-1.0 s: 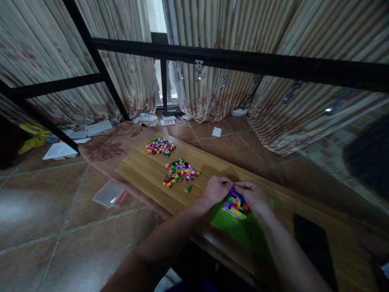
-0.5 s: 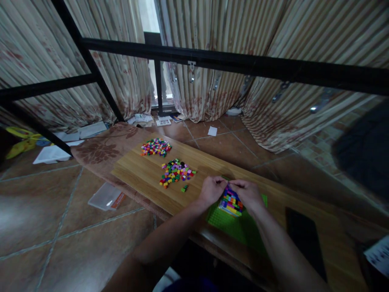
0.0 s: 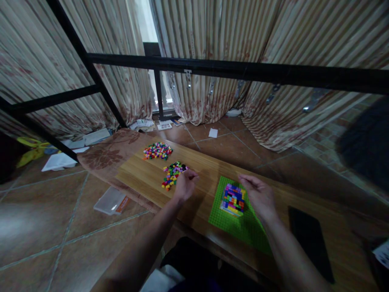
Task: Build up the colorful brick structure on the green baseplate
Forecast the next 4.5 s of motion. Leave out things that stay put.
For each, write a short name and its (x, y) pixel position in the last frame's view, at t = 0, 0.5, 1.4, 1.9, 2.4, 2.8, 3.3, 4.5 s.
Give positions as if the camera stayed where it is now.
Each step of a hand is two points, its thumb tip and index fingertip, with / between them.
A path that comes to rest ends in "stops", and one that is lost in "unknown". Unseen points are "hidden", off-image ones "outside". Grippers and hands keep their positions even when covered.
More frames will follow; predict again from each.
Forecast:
black smartphone: (310, 241) (310, 241) (310, 241) (307, 237) (313, 242) (313, 242) (307, 240) (319, 232)
left hand: (198, 177)/(198, 178) (193, 178)/(195, 179) (199, 187)/(200, 187) (197, 191)/(195, 189) outside outside (205, 262)/(207, 270) (209, 271)/(208, 279)
right hand: (240, 179)/(238, 177) (250, 208)/(247, 204) (279, 238)/(271, 230) (289, 244)/(338, 256) (319, 279)/(358, 283) (315, 283)/(346, 278) (292, 256)/(333, 258) (315, 247)/(352, 253)

